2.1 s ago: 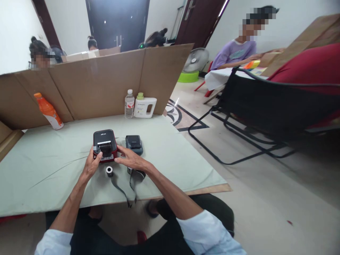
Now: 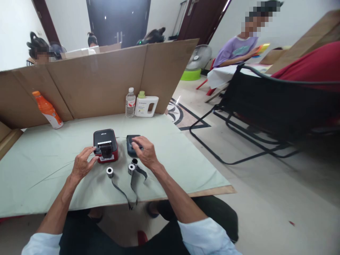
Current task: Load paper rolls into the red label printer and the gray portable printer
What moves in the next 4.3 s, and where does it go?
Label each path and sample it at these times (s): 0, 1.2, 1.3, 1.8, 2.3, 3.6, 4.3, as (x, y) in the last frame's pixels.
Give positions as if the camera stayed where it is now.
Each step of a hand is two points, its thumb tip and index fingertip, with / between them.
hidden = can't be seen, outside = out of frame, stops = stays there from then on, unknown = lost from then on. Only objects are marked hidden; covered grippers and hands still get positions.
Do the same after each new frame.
left hand: (98, 156)/(98, 149) (97, 156)/(97, 150) (97, 155)/(97, 150) (97, 153)/(97, 149) (96, 138)/(98, 131) (102, 141)/(105, 142) (104, 142)/(104, 143)
right hand: (133, 144)/(130, 142) (114, 153)/(111, 148) (114, 153)/(111, 148) (115, 154)/(110, 148) (112, 154)/(107, 142) (105, 128)/(109, 133) (105, 122)/(108, 128)

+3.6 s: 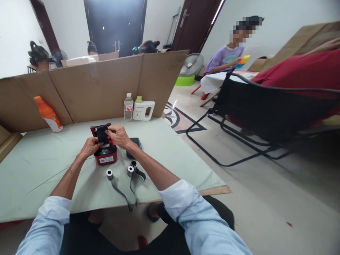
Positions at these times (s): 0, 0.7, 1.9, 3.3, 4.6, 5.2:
paper roll with wide black strip: (104, 142) (104, 142) (142, 157) (159, 166) (153, 169) (154, 172)
left hand: (103, 144)/(105, 145) (104, 144)/(104, 146) (138, 156)/(143, 158) (152, 173)/(158, 168) (148, 171)/(160, 164) (154, 185)/(162, 168)
right hand: (105, 131)/(109, 136) (105, 125)/(108, 131) (165, 167)/(162, 166) (164, 165)/(156, 164) (156, 166)/(162, 174) (160, 167)/(161, 174)

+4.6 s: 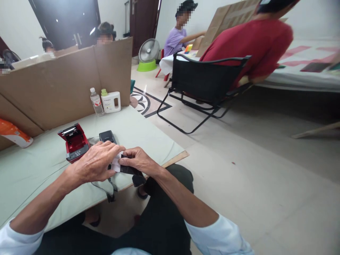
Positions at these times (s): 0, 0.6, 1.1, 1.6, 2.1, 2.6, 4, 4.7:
paper roll with wide black strip: (117, 163) (117, 166) (118, 166) (118, 166) (117, 165) (123, 150) (105, 167) (99, 174)
left hand: (114, 166)/(122, 156) (119, 178)/(123, 160) (118, 176)/(124, 159) (119, 174)/(131, 159) (118, 173)/(132, 152) (127, 161)/(130, 143) (100, 169)/(110, 159) (88, 179)/(90, 177)
right hand: (116, 160)/(127, 165) (119, 161)/(126, 165) (122, 166)/(118, 168) (122, 165)/(119, 166) (122, 163)/(119, 164) (126, 146)/(124, 155) (112, 172)/(108, 160) (112, 173)/(110, 164)

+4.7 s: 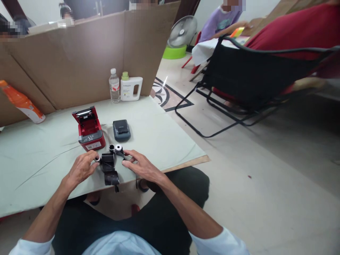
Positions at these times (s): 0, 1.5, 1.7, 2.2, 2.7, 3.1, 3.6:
paper roll with dark trailing strip: (98, 159) (85, 135) (86, 133) (88, 132) (87, 135) (88, 135) hidden
left hand: (97, 162)/(99, 161) (79, 137)/(85, 132) (81, 132)/(85, 127) (83, 133)/(88, 129) (74, 125)/(72, 118) (78, 134)/(77, 124) (84, 148)/(80, 133)
right hand: (123, 161)/(121, 151) (89, 140)/(91, 133) (86, 142)/(88, 136) (91, 145)/(91, 141) (90, 147)/(91, 145) (95, 150)/(93, 148) (103, 145)/(99, 137)

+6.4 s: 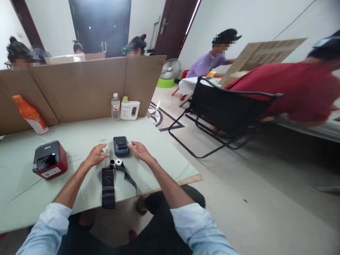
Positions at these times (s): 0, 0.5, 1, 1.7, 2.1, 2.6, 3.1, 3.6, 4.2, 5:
gray portable printer: (121, 146) (110, 143) (97, 148) stops
left hand: (108, 154)/(108, 146) (107, 154)/(107, 145) (95, 158)/(94, 148) (89, 150)/(91, 147) (90, 148)/(91, 142) (89, 149)/(90, 141) (90, 149)/(90, 141) (89, 149)/(91, 141) (90, 149)/(91, 141) (91, 147)/(91, 138)
right hand: (129, 144)/(130, 143) (114, 145)/(115, 149) (104, 150)/(102, 151) (104, 156)/(102, 148) stops

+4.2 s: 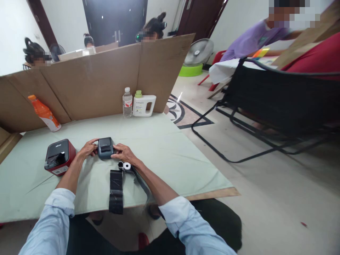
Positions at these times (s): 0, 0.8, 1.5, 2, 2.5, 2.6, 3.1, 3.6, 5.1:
left hand: (99, 147)/(100, 139) (99, 145)/(100, 136) (101, 135)/(100, 139) (103, 143)/(105, 144) (104, 139)/(103, 144) (104, 139)/(103, 145) (110, 143)/(111, 141) (99, 145)/(104, 138) (99, 142)/(102, 141)
right hand: (110, 157)/(110, 149) (111, 157)/(110, 147) (111, 156)/(110, 146) (112, 153)/(111, 145) (106, 142)/(102, 132) (105, 142)/(101, 134) (110, 137)/(109, 140) (113, 145)/(110, 139) (108, 144)/(108, 139)

